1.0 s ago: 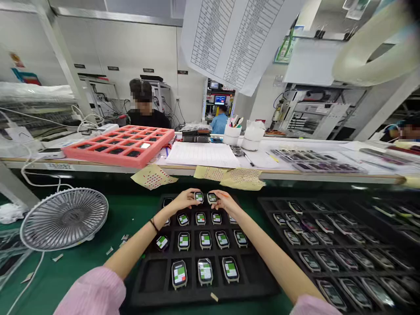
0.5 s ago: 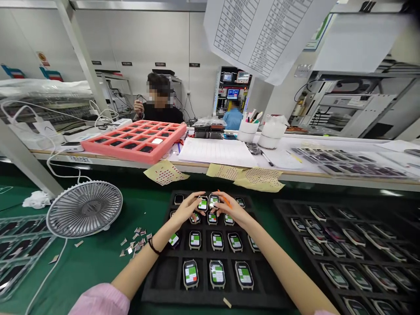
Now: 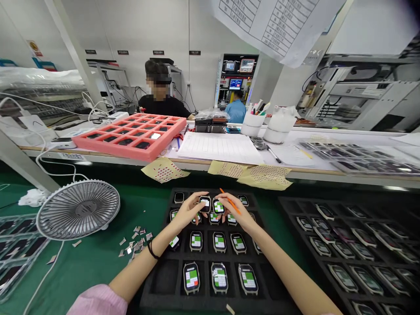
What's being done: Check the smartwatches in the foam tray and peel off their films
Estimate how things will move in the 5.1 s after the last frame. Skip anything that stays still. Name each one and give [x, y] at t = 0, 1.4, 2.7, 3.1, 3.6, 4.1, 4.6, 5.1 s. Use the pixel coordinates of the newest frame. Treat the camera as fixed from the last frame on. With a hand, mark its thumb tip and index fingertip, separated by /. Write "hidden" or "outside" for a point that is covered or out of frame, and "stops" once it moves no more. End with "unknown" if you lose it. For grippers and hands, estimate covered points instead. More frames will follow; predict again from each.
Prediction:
right hand: [219, 199]/[216, 199] [220, 201]/[216, 198] [217, 205]/[216, 197] [218, 202]/[217, 199] [219, 201]/[218, 200] [215, 211]/[216, 199] [218, 202]/[216, 198] [217, 204]/[216, 198]

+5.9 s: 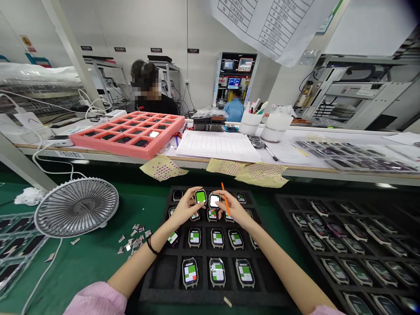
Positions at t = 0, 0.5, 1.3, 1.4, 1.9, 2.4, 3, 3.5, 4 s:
silver smartwatch: [200, 197] [201, 197] [199, 197] [200, 197] [200, 198] [200, 198] [203, 199] [207, 210] [206, 210]
silver smartwatch: [214, 200] [216, 200] [218, 201] [220, 201] [220, 200] [221, 201] [219, 200] [213, 207] [214, 210]
orange stick tool: [226, 199] [228, 199] [227, 199] [229, 198] [230, 198] [230, 197] [229, 200] [222, 205] [225, 208]
left hand: [206, 202]/[202, 189] [204, 199]/[203, 187] [206, 203]/[202, 190] [206, 204]/[202, 190] [206, 205]/[203, 190] [207, 207]/[202, 189] [208, 208]/[205, 189] [209, 215]/[213, 200] [211, 217]/[214, 201]
right hand: [215, 202]/[213, 195] [216, 200]/[215, 195] [214, 205]/[216, 194] [215, 202]/[218, 195] [217, 198]/[218, 193] [219, 195]/[219, 195] [220, 194]/[217, 193] [211, 202]/[206, 198] [214, 212]/[206, 196]

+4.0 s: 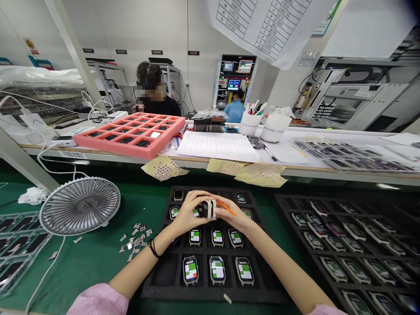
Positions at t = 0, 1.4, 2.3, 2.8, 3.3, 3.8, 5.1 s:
silver smartwatch: [207, 209] [204, 205] [207, 208] [207, 207] [207, 207] [209, 206] [211, 196]
silver smartwatch: [214, 209] [210, 205] [213, 208] [213, 207] [214, 203] [215, 203] [226, 196]
orange stick tool: [225, 207] [240, 206] [241, 211] [243, 212] [223, 204] [225, 205] [232, 190]
left hand: [211, 216]/[214, 200] [209, 213]/[208, 196] [210, 216]/[211, 198] [209, 214]/[210, 197] [211, 214]/[212, 197] [212, 215]/[216, 207] [212, 200]/[212, 189]
right hand: [214, 210]/[206, 195] [241, 195]/[224, 207] [242, 199]/[223, 213] [245, 201]/[225, 212] [211, 207]/[223, 208] [213, 206]/[225, 208] [227, 191]/[231, 191]

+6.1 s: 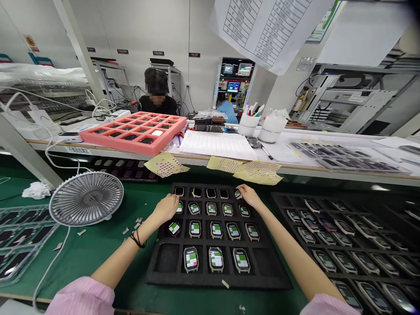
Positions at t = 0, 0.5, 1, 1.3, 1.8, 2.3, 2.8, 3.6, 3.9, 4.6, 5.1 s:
silver smartwatch: [178, 207] [178, 208] [180, 207] [179, 208] [188, 198] [202, 196] stops
silver smartwatch: [238, 193] [237, 191] [218, 195] [212, 193] [213, 195] [214, 194] [214, 197] [212, 199] [211, 198] [214, 199] [212, 195]
left hand: [178, 198]/[179, 204] [181, 200]/[181, 205] [184, 208]/[184, 198] [180, 217]/[187, 202] [187, 202]/[191, 190] [206, 206]/[206, 189] [205, 199]/[205, 193] [204, 197]/[203, 192] [200, 193]/[203, 191] [201, 193]/[204, 191] [204, 198]/[203, 190]
right hand: [239, 188]/[236, 189] [238, 184]/[235, 186] [219, 187]/[218, 189] [211, 196]/[212, 189] [211, 203]/[212, 190] [214, 200]/[215, 190] [214, 196]/[214, 192] [215, 197]/[212, 193] [214, 197]/[212, 193] [216, 195]/[213, 193] [215, 198]/[213, 191]

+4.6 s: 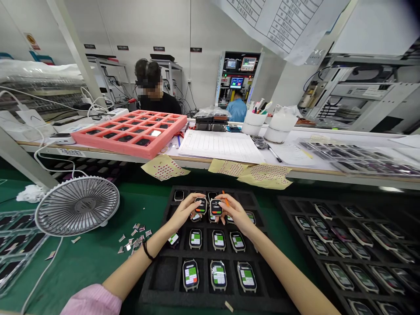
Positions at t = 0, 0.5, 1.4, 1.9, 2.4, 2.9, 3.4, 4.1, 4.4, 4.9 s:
right hand: [219, 203]/[216, 200] [217, 206]/[215, 197] [217, 205]/[217, 199] [216, 207]/[217, 199] [219, 201]/[218, 203] [218, 204]/[217, 200] [216, 206]/[215, 198] [217, 203]/[218, 204] [213, 211]/[215, 201] [217, 204]/[219, 203]

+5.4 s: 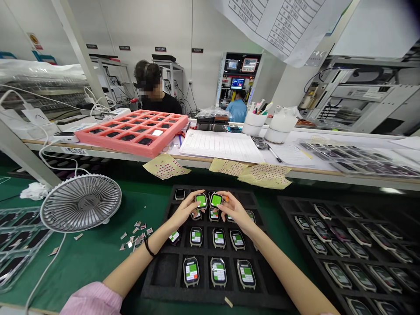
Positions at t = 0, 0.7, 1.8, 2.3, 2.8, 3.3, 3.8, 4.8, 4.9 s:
silver smartwatch: [201, 200] [198, 200] [208, 211] [205, 214] [206, 216] [205, 218] [202, 208] stops
silver smartwatch: [216, 200] [221, 200] [215, 208] [212, 210] [213, 215] [213, 216] [209, 206] stops
orange stick tool: [226, 199] [229, 198] [221, 202] [220, 203] [222, 214] [230, 206] [238, 198] [240, 209] [241, 211]
left hand: [202, 200]/[204, 191] [205, 206]/[203, 191] [211, 218]/[214, 200] [210, 219]/[213, 205] [213, 222]/[214, 207] [215, 226]/[215, 209] [209, 215]/[207, 198] stops
right hand: [218, 204]/[217, 194] [216, 206]/[220, 196] [214, 203]/[210, 201] [209, 213]/[207, 201] [213, 220]/[205, 210] [210, 223]/[204, 212] [242, 195]/[227, 192] [245, 203]/[228, 212] [240, 204]/[225, 212]

